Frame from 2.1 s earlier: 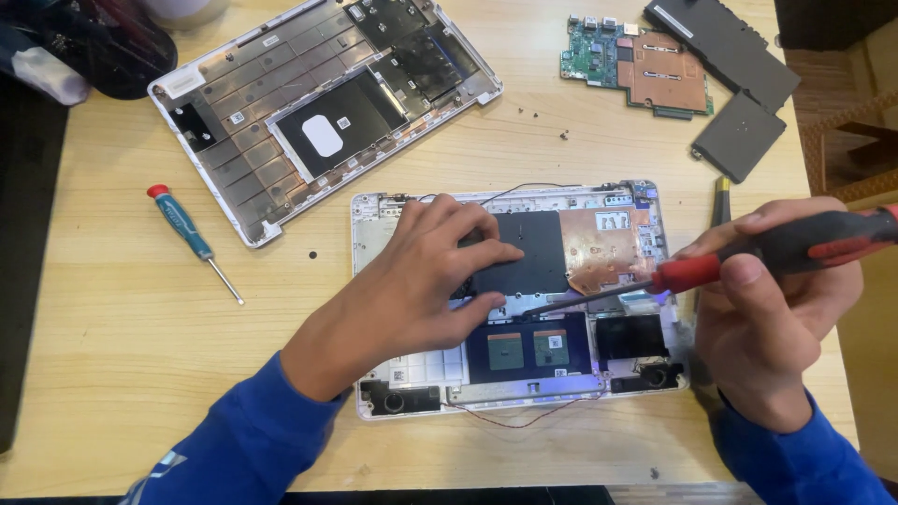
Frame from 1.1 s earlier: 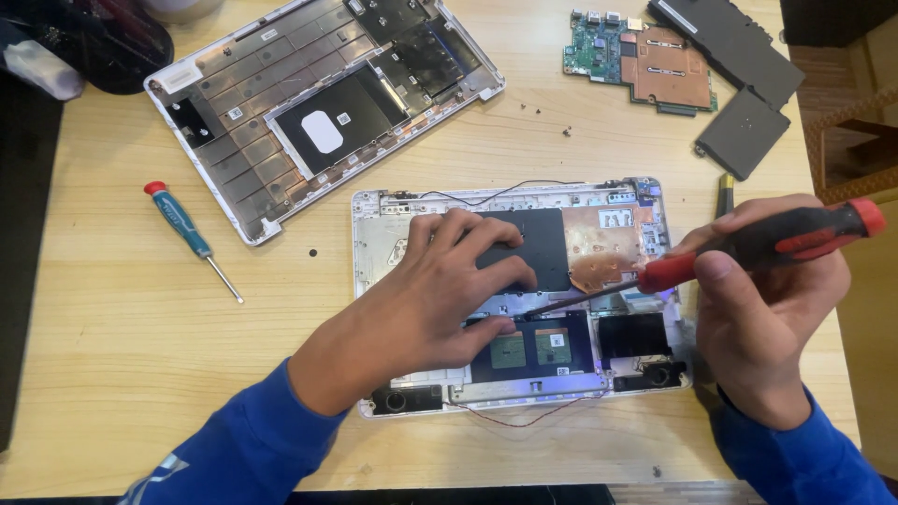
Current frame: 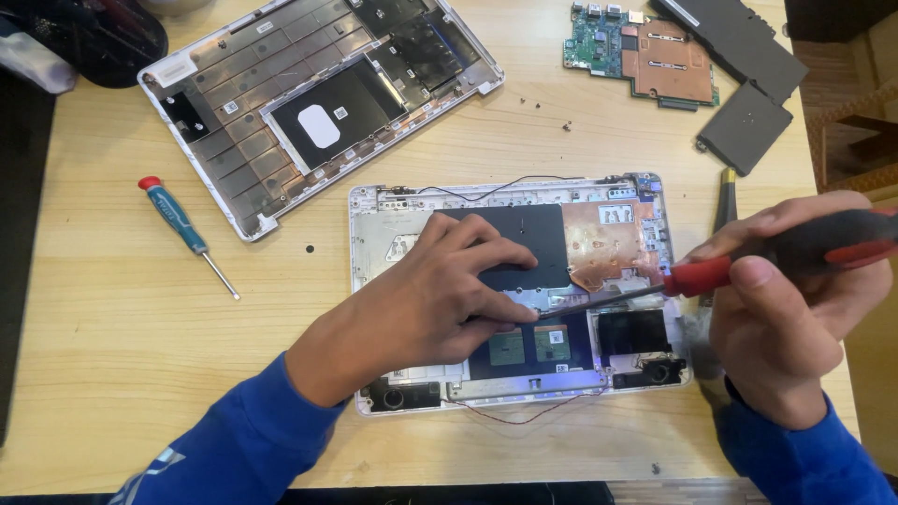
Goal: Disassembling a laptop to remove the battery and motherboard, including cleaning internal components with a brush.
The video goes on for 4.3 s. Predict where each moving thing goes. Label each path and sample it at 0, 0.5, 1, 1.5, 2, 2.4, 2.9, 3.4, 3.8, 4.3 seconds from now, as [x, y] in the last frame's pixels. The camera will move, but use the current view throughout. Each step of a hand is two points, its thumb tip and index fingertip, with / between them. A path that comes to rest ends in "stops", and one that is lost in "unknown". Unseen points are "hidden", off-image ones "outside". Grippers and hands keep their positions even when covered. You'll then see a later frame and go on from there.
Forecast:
large red and black screwdriver: [730, 271] [722, 272] [714, 275] [626, 282] [615, 275] [637, 294] [647, 296] [619, 272] [610, 284] [585, 270]
left hand: [510, 327]/[533, 323] [508, 327]/[528, 305] [508, 329]/[526, 311] [506, 327]/[525, 317] [508, 324]/[528, 310] [544, 302]/[554, 295] [556, 313]/[564, 311] [560, 323]/[577, 306] [550, 315]/[543, 323] [547, 317]/[552, 310]
right hand: [738, 256]/[766, 227] [727, 258]/[749, 234] [706, 260]/[736, 237] [575, 299]/[595, 276] [549, 272]/[597, 274] [572, 266]/[623, 286] [590, 327]/[590, 249] [557, 302]/[601, 285] [578, 323]/[577, 286] [574, 310]/[542, 280]

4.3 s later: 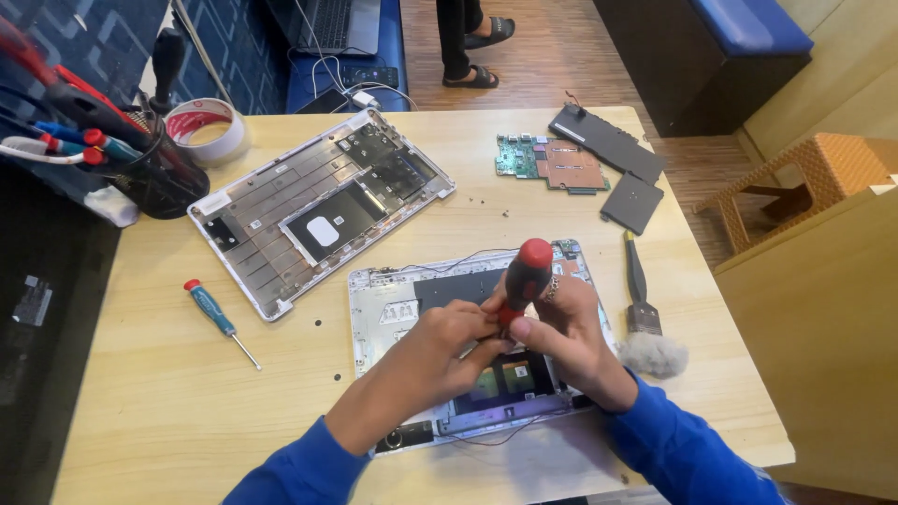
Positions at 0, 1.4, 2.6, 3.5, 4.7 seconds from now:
large red and black screwdriver: [515, 297] [564, 279] [594, 262] [572, 282] [620, 271]
tiny black screw: [337, 376] hidden [413, 255] [427, 266] [530, 340]
left hand: [506, 347]/[510, 343] [343, 374]/[336, 375] [403, 244]/[416, 258] [418, 253]/[435, 271] [500, 361]/[495, 307]
right hand: [510, 323]/[490, 311] [518, 284]/[519, 269] [579, 258]/[569, 247] [547, 281]/[548, 258] [580, 275]/[583, 285]

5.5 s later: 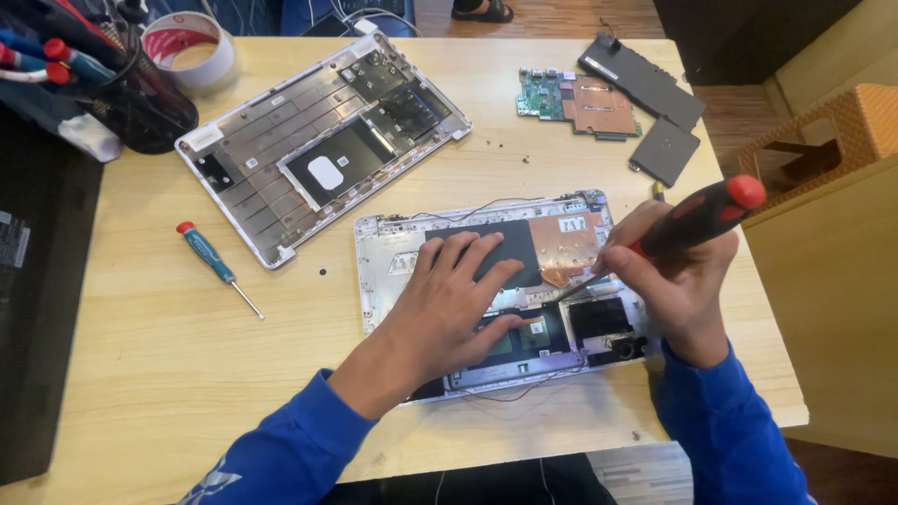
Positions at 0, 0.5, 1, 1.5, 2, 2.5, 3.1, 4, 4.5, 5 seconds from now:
large red and black screwdriver: [655, 243] [644, 260] [642, 259] [640, 259] [637, 264] [671, 301] [632, 272] [637, 329] [702, 373] [689, 364]
tiny black screw: [323, 271] [323, 271] [323, 271] [323, 271] [323, 271] [323, 271] [323, 271] [323, 271] [351, 266] [381, 262]
left hand: [517, 321]/[515, 270] [578, 295]/[581, 297] [587, 299]/[592, 292] [585, 304]/[586, 294] [583, 307]/[583, 298] [554, 312]/[566, 312] [583, 298]/[589, 296] [501, 262]/[492, 258] [328, 279]/[319, 279] [321, 272]/[320, 287]
right hand: [603, 248]/[610, 260] [581, 270]/[595, 249] [582, 281]/[608, 258] [576, 291]/[604, 262] [570, 294]/[604, 268] [644, 348]/[633, 366] [652, 223]/[615, 214] [603, 281]/[589, 277] [677, 310]/[643, 344] [648, 302]/[621, 330]

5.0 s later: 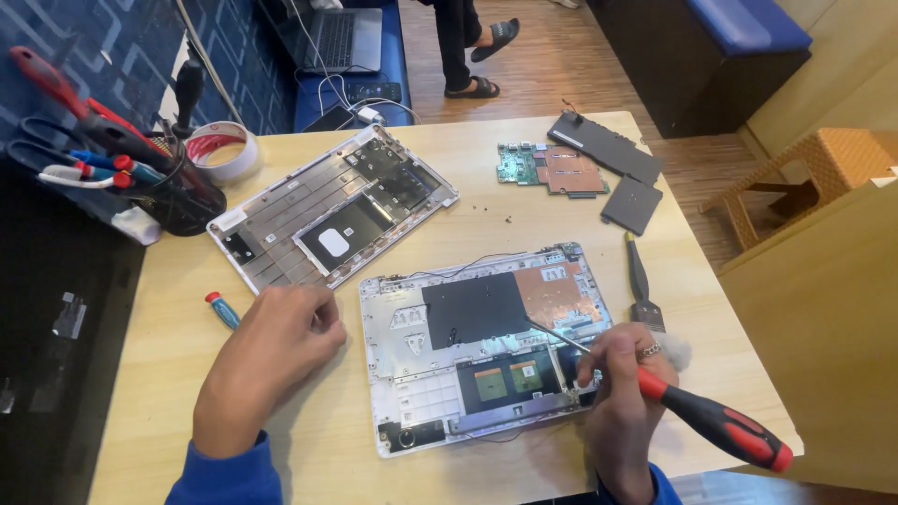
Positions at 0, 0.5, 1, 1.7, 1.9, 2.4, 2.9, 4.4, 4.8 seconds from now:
large red and black screwdriver: [657, 387] [610, 314] [532, 264] [541, 280] [539, 284] [536, 287] [536, 288] [512, 323] [481, 341]
tiny black screw: [382, 313] [408, 305] hidden hidden hidden [462, 360] [462, 363] hidden hidden
left hand: [328, 324]/[327, 338] [403, 309]/[404, 311] [451, 341]/[453, 347] [455, 361]/[478, 352] [454, 359]/[477, 341] [451, 363]/[476, 336] [459, 363]/[468, 350] [481, 360]/[480, 348] [480, 366]/[474, 354]
right hand: [614, 333]/[595, 360] [568, 298]/[584, 290] [537, 240]/[522, 244] [545, 253]/[529, 256] [542, 260]/[528, 260] [540, 265]/[528, 263] [539, 267]/[527, 265] [486, 354]/[485, 309] [459, 369]/[474, 346]

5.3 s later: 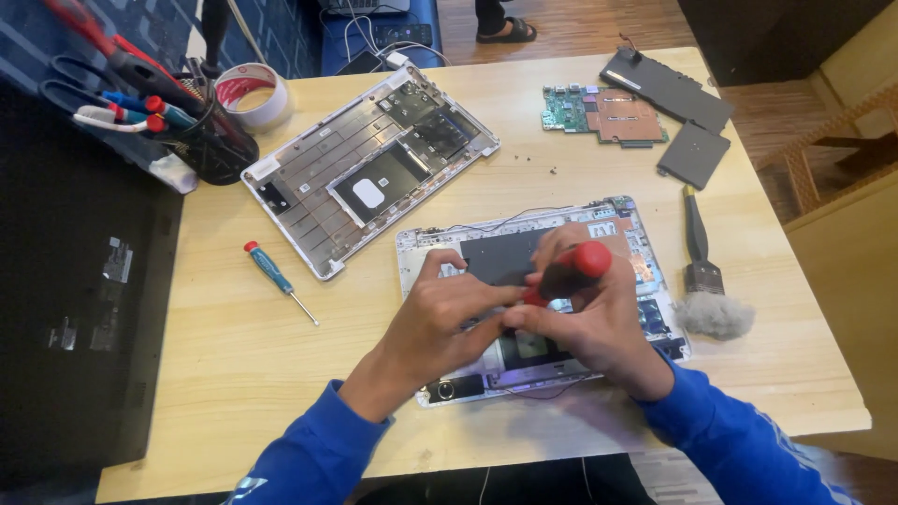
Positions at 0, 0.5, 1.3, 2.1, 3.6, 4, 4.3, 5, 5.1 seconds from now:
large red and black screwdriver: [550, 286] [532, 287] [466, 204] [483, 228] [496, 191] [498, 189] [494, 189] [449, 146] [466, 163]
black-handled brush with fluffy gray bristles: [702, 268] [702, 268] [710, 275] [573, 259] [592, 213] [540, 249] [667, 211] [687, 276] [687, 276]
left hand: [520, 318]/[522, 299] [513, 316]/[524, 316] [443, 247]/[446, 239] [446, 262]/[453, 249] [466, 222]/[467, 220] [471, 221]/[469, 218] [469, 221]/[467, 218] [425, 188]/[425, 190] [432, 194]/[433, 196]
right hand: [513, 320]/[535, 288] [517, 314]/[505, 287] [682, 270]/[709, 228] [553, 265]/[570, 249] [582, 221]/[606, 226] [533, 261]/[534, 259] [642, 215]/[653, 214] [690, 171]/[705, 192] [676, 170]/[691, 182]

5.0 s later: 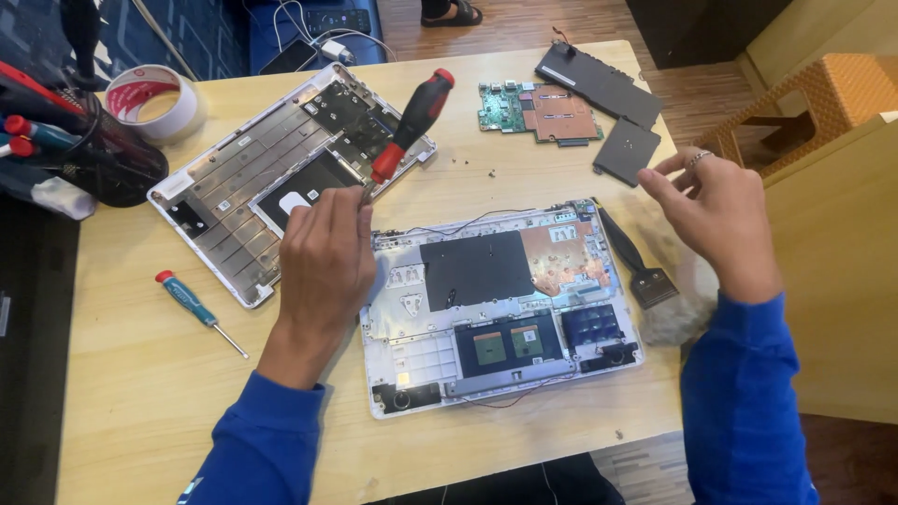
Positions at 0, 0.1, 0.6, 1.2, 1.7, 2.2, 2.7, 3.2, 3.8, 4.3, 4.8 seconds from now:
large red and black screwdriver: [390, 159] [411, 177] [413, 175] [435, 192] [436, 194] [438, 199] [437, 200] [435, 199] stops
green motherboard with copper shield: [540, 112] [540, 112] [540, 112] [540, 112] [540, 112] [531, 114] [539, 113] [539, 113] [539, 113] [530, 105] [519, 106]
left hand: [367, 206]/[368, 208] [376, 212]/[377, 215] [383, 214]/[384, 216] [395, 223]/[395, 231] [404, 229]/[407, 223] [405, 231]/[408, 224] [408, 231]/[408, 225] [408, 231]/[408, 225] [407, 229]/[407, 224] [402, 228]/[403, 223] [398, 229]/[398, 229]
right hand: [639, 172]/[653, 191] [625, 171]/[640, 182] [608, 227]/[607, 214] [616, 223]/[609, 213] [567, 169]/[578, 132] [572, 159]/[575, 143] [606, 139]/[644, 90] [624, 139]/[674, 98] [575, 151]/[611, 81] [487, 126]/[512, 56] [485, 118]/[497, 76]

